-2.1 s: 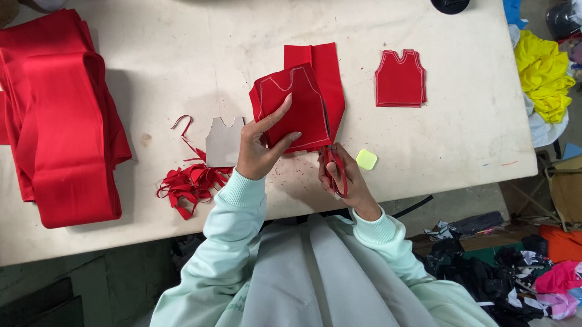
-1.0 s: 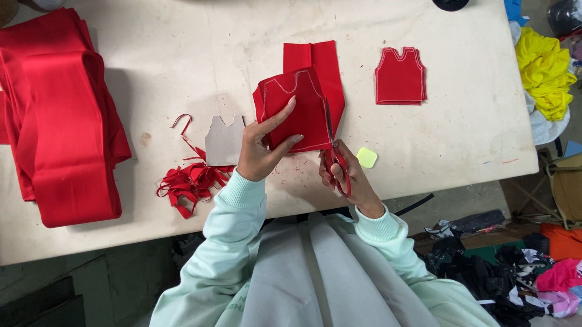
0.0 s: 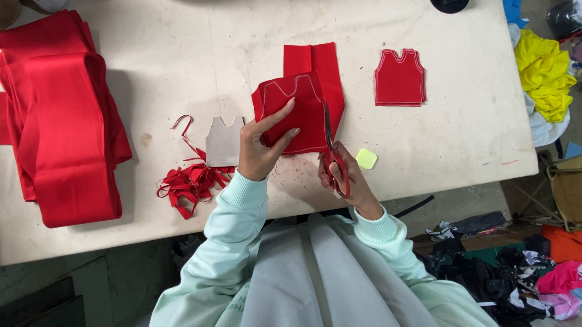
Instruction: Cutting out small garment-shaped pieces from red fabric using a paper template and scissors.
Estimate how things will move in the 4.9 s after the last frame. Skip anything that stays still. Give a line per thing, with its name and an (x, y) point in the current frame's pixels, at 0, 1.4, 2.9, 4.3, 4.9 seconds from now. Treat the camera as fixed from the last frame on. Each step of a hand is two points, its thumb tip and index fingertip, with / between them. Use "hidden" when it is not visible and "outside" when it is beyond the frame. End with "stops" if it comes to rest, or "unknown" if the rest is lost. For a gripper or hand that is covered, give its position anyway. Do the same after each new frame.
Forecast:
red fabric piece with chalked vest outline: (292, 115) (290, 124) (292, 127) stops
left hand: (298, 132)/(291, 102) (296, 140)/(295, 111) (297, 144)/(297, 112) stops
right hand: (333, 161)/(320, 157) (335, 166)/(327, 160) (341, 168)/(333, 163) (345, 169)/(333, 163) (339, 166)/(328, 164)

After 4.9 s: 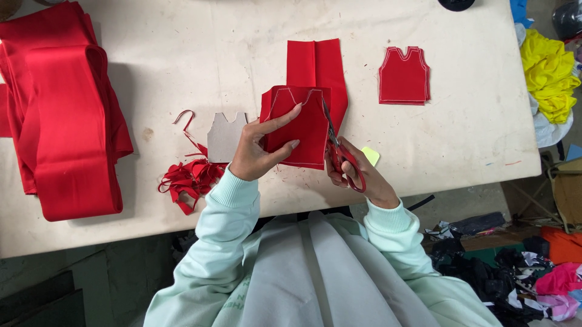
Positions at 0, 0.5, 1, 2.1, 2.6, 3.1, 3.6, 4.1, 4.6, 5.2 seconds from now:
left hand: (301, 143)/(301, 109) (304, 144)/(302, 110) (305, 143)/(302, 109) (308, 145)/(303, 110) stops
right hand: (342, 164)/(331, 162) (341, 161)/(331, 160) (339, 157)/(324, 155) (339, 155)/(319, 146) (342, 151)/(321, 143) (350, 154)/(323, 137) (347, 150)/(322, 137) (344, 147)/(324, 141) stops

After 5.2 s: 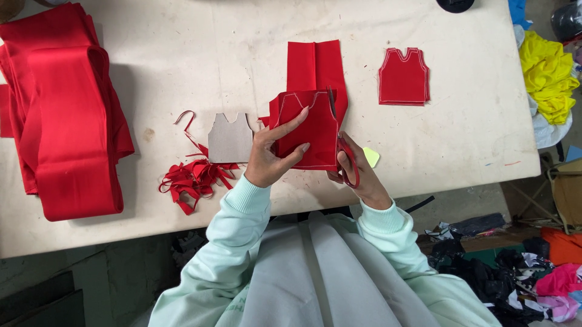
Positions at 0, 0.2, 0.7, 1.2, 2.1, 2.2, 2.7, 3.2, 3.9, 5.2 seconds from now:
red fabric piece with chalked vest outline: (305, 130) (305, 131) (306, 131) (307, 132) (306, 132) (307, 133) (306, 131) (296, 116) (282, 113) (275, 110)
left hand: (312, 146)/(308, 110) (312, 147)/(309, 112) (313, 146)/(309, 112) (314, 148)/(310, 114) (314, 147)/(311, 113) (313, 149)/(310, 115) (312, 149)/(308, 113) (285, 121)/(261, 99) (293, 127)/(277, 101) (286, 131)/(274, 102)
right hand: (342, 150)/(323, 142) (347, 152)/(324, 138) (340, 146)/(325, 143) (340, 145)/(324, 139) (339, 144)/(324, 135) (337, 144)/(324, 134) (337, 140)/(325, 136) (331, 140)/(326, 143) (334, 160)/(318, 151) (341, 167)/(327, 160)

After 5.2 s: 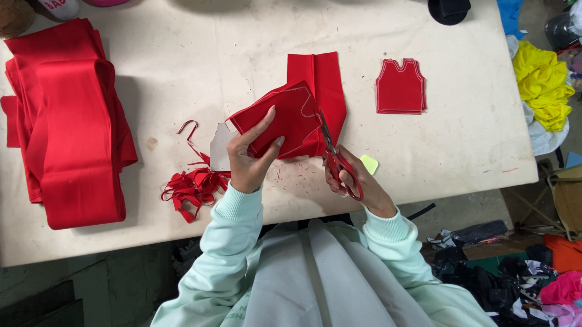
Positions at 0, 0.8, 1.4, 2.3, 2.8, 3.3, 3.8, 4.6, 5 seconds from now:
red-handled scissors: (335, 158) (336, 159) (334, 159) (334, 157) (335, 157) (338, 160) (347, 169) stops
red fabric piece with chalked vest outline: (276, 120) (275, 117) (274, 116) (276, 119) (278, 122) (276, 124) (280, 130) stops
left hand: (286, 139)/(274, 112) (282, 137)/(271, 110) (282, 136)/(272, 109) (285, 138)/(274, 109) (288, 141)/(278, 111) (287, 140)/(277, 110) (286, 148)/(283, 115) (281, 153)/(285, 120) (281, 151)/(285, 119)
right hand: (340, 174)/(326, 168) (339, 172)/(330, 167) (336, 168)/(330, 165) (334, 166)/(330, 166) (335, 168)/(329, 166) (340, 172)/(334, 169) (355, 185)/(343, 179) (360, 190)/(346, 184) (360, 190)/(344, 183)

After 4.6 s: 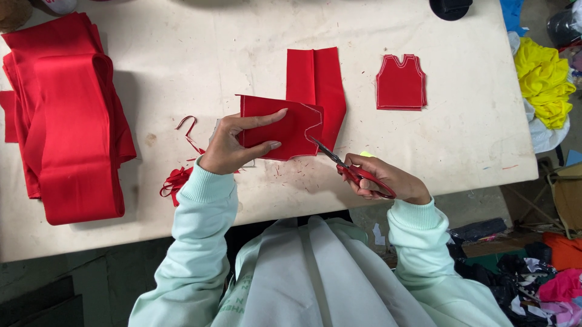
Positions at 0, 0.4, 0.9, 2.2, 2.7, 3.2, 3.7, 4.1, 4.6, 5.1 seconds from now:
red-handled scissors: (348, 170) (346, 169) (344, 169) (344, 171) (344, 172) (343, 172) (341, 170) (340, 170) (337, 165) (337, 162)
left hand: (280, 148)/(283, 115) (279, 147)/(284, 114) (280, 144)/(286, 110) (279, 147)/(290, 111) (281, 150)/(293, 114) (281, 149)/(294, 114) (283, 150)/(295, 115) (284, 150)/(296, 114) (285, 146)/(292, 107) (289, 150)/(294, 110)
right hand: (359, 186)/(345, 181) (359, 186)/(343, 179) (354, 185)/(343, 181) (350, 187)/(340, 183) (354, 189)/(339, 183) (352, 190)/(337, 182) (351, 189)/(336, 182) (352, 187)/(335, 181) (349, 180)/(336, 179) (352, 179)/(333, 176)

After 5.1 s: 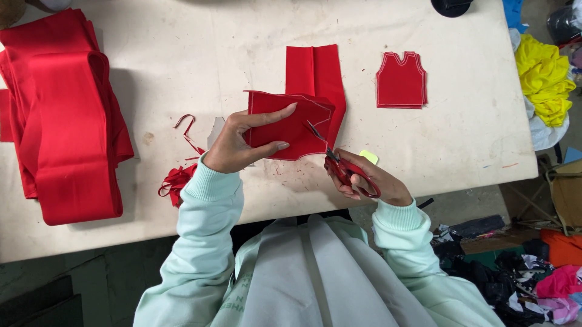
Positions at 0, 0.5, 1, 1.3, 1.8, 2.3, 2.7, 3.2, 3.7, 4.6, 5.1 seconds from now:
red-handled scissors: (337, 162) (337, 156) (338, 159) (337, 157) (339, 154) (339, 155) (340, 155) (342, 153) (346, 152) (341, 158) (340, 159)
red fabric piece with chalked vest outline: (288, 125) (287, 119) (290, 123) (288, 121) (292, 122) (293, 126) (293, 124) (295, 123) (301, 127) (304, 146) (305, 143)
left hand: (289, 149)/(294, 109) (295, 143)/(292, 102) (296, 145)/(293, 105) (295, 145)/(291, 104) (300, 143)/(292, 105) (305, 147)/(293, 109) (304, 146)/(292, 107) (306, 145)/(293, 108) (289, 148)/(281, 115) (290, 146)/(287, 123) (297, 149)/(301, 125)
right hand: (352, 179)/(334, 176) (347, 172)/(330, 170) (349, 174)/(330, 168) (348, 171)/(329, 167) (348, 168)/(323, 162) (350, 173)/(321, 160) (351, 172)/(325, 164) (351, 167)/(328, 161) (354, 165)/(336, 163) (346, 170)/(327, 165) (346, 170)/(314, 155)

